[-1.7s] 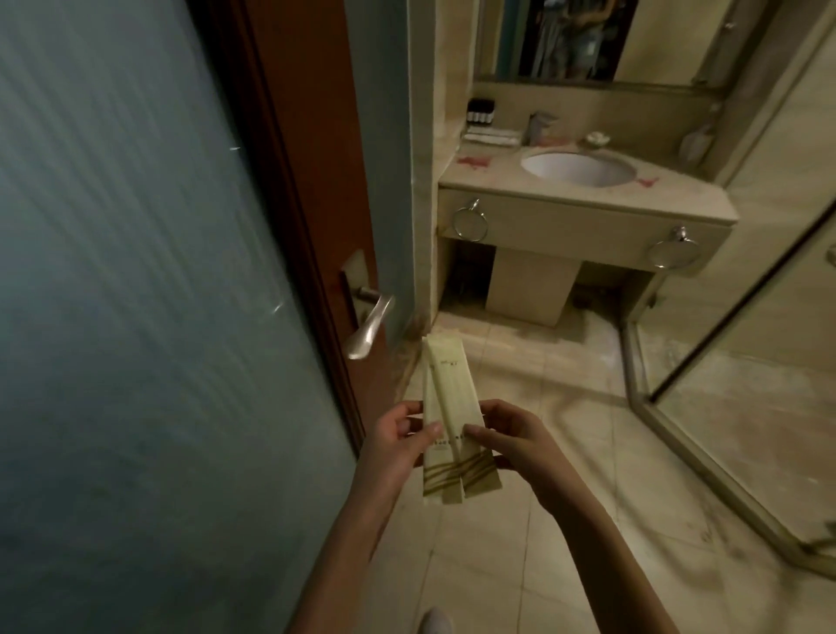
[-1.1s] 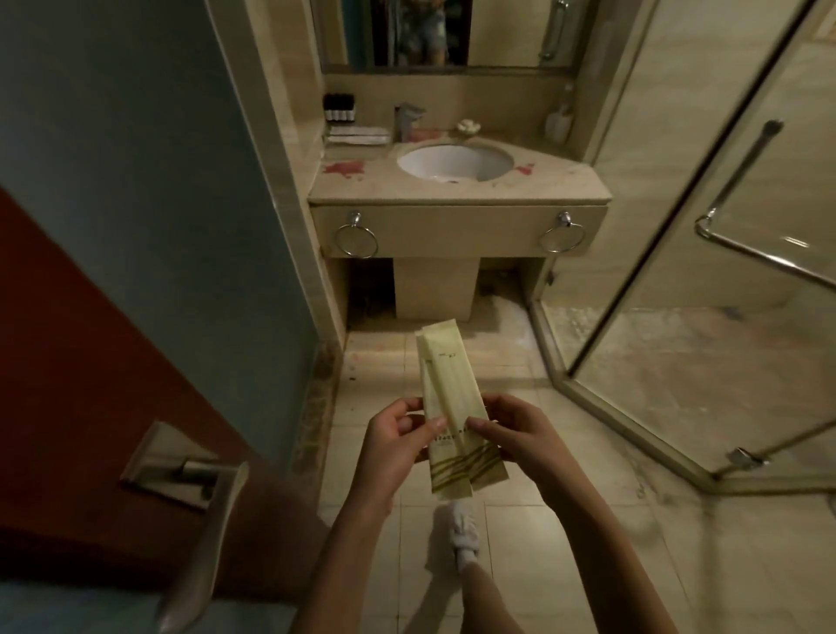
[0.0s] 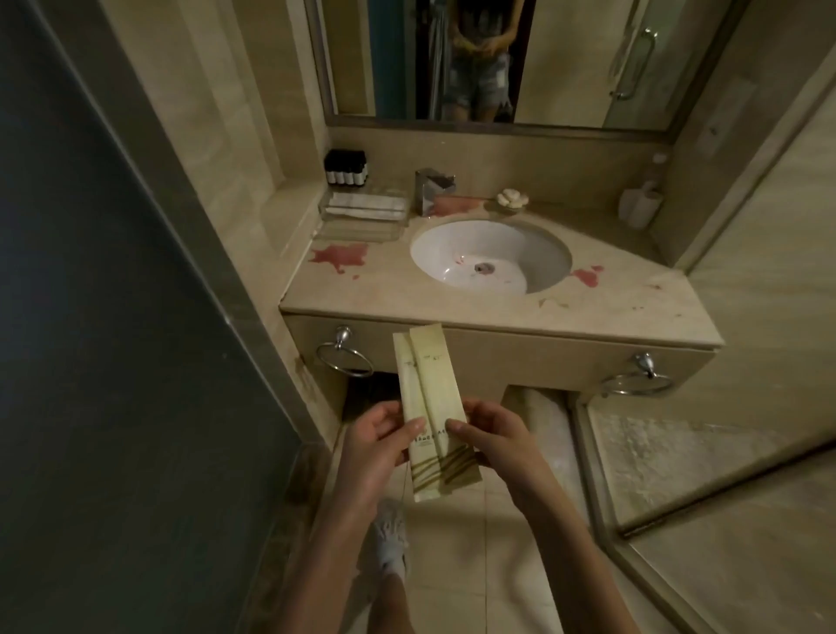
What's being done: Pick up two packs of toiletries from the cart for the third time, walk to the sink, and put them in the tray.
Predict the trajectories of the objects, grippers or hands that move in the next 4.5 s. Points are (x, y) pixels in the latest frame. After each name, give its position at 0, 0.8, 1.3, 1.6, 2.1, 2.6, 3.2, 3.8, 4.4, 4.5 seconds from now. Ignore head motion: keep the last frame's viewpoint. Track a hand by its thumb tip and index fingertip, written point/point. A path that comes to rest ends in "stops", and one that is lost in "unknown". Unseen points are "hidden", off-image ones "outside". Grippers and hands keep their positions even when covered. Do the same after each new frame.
pale yellow toiletry packet: (414, 417) (372, 239) (348, 210) (335, 221) (335, 232) (338, 228) (339, 214) (340, 225) stops
pale yellow toiletry packet: (444, 407) (393, 237) (377, 192) (357, 218) (350, 231) (353, 228) (351, 212) stops
left hand: (422, 424)/(416, 406) (378, 242)/(375, 239) (351, 211)/(344, 212) (335, 223)/(329, 217) (337, 231)/(330, 234) (338, 227)/(333, 230) (349, 219)/(351, 218) (353, 230)/(354, 231) (356, 229)/(355, 227) (360, 226)/(359, 220)
right hand: (449, 426)/(443, 410) (399, 242)/(393, 239) (387, 189)/(376, 188) (360, 219)/(365, 218) (356, 232)/(357, 230) (362, 230)/(359, 226) (354, 215)/(349, 210) (355, 219)/(353, 232) (369, 231)/(364, 228) (368, 231)/(364, 227)

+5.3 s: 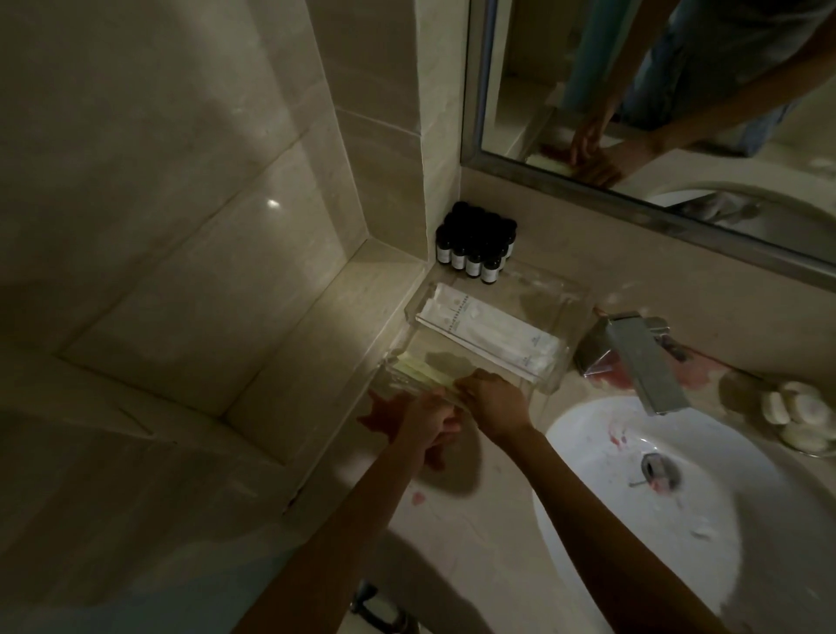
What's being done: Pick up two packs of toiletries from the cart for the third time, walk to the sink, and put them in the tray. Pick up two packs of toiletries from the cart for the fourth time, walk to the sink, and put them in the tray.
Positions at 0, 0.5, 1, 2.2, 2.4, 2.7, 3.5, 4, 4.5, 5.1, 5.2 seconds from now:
left hand: (450, 408)/(454, 400) (446, 404)/(445, 393) (438, 423)/(435, 416) outside unknown
right hand: (458, 387)/(457, 387) (460, 394)/(460, 379) (464, 400)/(463, 382) outside outside unknown

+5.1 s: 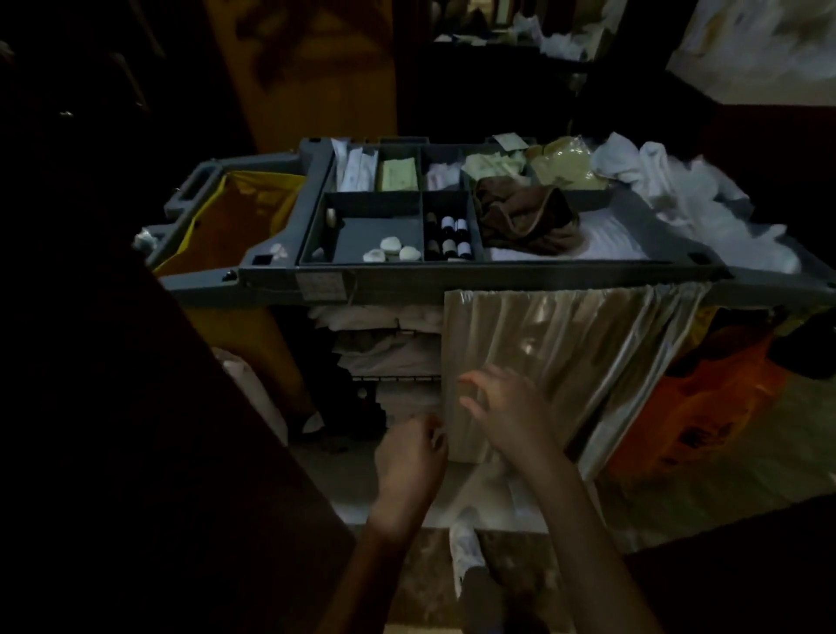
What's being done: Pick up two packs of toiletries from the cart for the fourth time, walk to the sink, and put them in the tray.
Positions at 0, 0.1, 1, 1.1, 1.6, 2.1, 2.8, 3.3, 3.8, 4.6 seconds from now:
pale yellow toiletry packet: hidden hidden hidden hidden hidden hidden (379, 171) (377, 169) (369, 157) (349, 172)
left hand: (442, 428)/(442, 427) (442, 390)/(439, 385) (394, 210)/(392, 202) (382, 198)/(380, 189) (360, 178)/(361, 166) (359, 179)/(360, 167) (361, 175)/(361, 164) (360, 173)/(359, 163) (360, 172)/(358, 163) (346, 172)/(351, 166)
right hand: (463, 390)/(458, 371) (467, 355)/(461, 338) (430, 208)/(426, 203) (422, 192)/(419, 187) (387, 181)/(393, 169) (379, 185)/(396, 183) (374, 173)/(382, 180) (374, 182)/(380, 177) (372, 178)/(379, 164) (370, 175)/(388, 168)

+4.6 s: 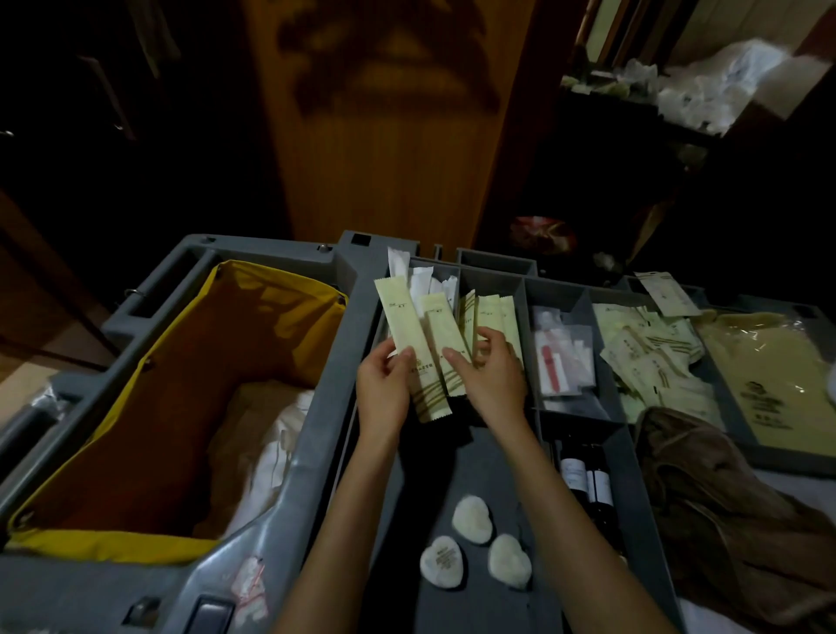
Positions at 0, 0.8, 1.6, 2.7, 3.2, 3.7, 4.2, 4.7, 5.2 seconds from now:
pale yellow toiletry packet: (413, 349) (454, 360) outside hidden hidden hidden hidden hidden hidden
pale yellow toiletry packet: (447, 344) (504, 369) outside hidden hidden hidden hidden hidden hidden
left hand: (407, 349)/(417, 337) (450, 364)/(444, 351) outside unknown
right hand: (446, 348)/(475, 329) (503, 379)/(492, 376) outside unknown

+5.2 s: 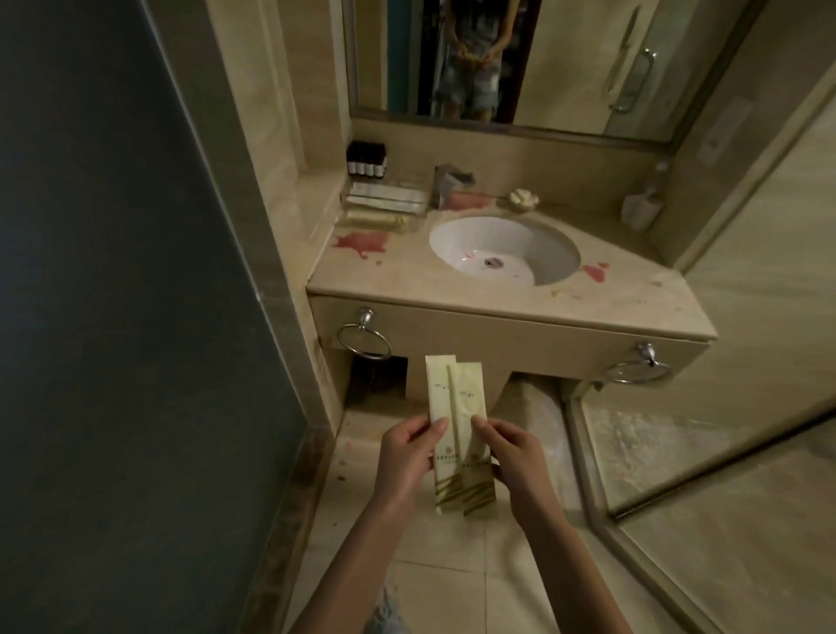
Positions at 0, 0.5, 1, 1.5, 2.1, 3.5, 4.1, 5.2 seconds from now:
pale yellow toiletry packet: (443, 431) (405, 352) (435, 231) (394, 213) (364, 218) (361, 203) (371, 215) (374, 217)
pale yellow toiletry packet: (472, 437) (416, 348) (439, 231) (395, 214) (366, 220) (363, 204) (372, 216) (374, 219)
left hand: (448, 423)/(451, 413) (410, 349)/(409, 348) (439, 225)/(437, 229) (395, 205)/(391, 211) (362, 212)/(360, 217) (368, 201)/(367, 203) (372, 218)/(374, 212) (362, 217)/(356, 213)
right hand: (475, 421)/(461, 428) (413, 329)/(408, 332) (437, 218)/(435, 215) (412, 212)/(405, 208) (385, 208)/(379, 207) (380, 193)/(377, 207) (386, 212)/(382, 218) (403, 221)/(389, 215)

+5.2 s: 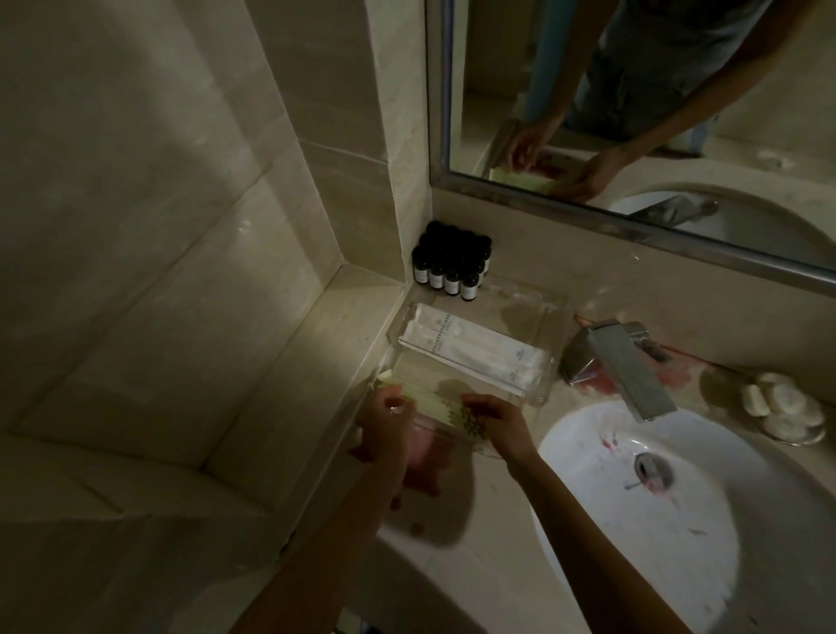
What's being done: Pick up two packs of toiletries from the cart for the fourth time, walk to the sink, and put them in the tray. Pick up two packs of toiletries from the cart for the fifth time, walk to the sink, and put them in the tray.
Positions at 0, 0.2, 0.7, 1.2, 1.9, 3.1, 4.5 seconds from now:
left hand: (411, 405)/(403, 391) (408, 406)/(404, 389) (408, 411)/(406, 396) (411, 437)/(404, 425) outside/(354, 625) unknown
right hand: (487, 424)/(464, 404) (486, 421)/(462, 404) (490, 414)/(467, 400) (484, 424)/(472, 412) (438, 616)/(425, 590) unknown

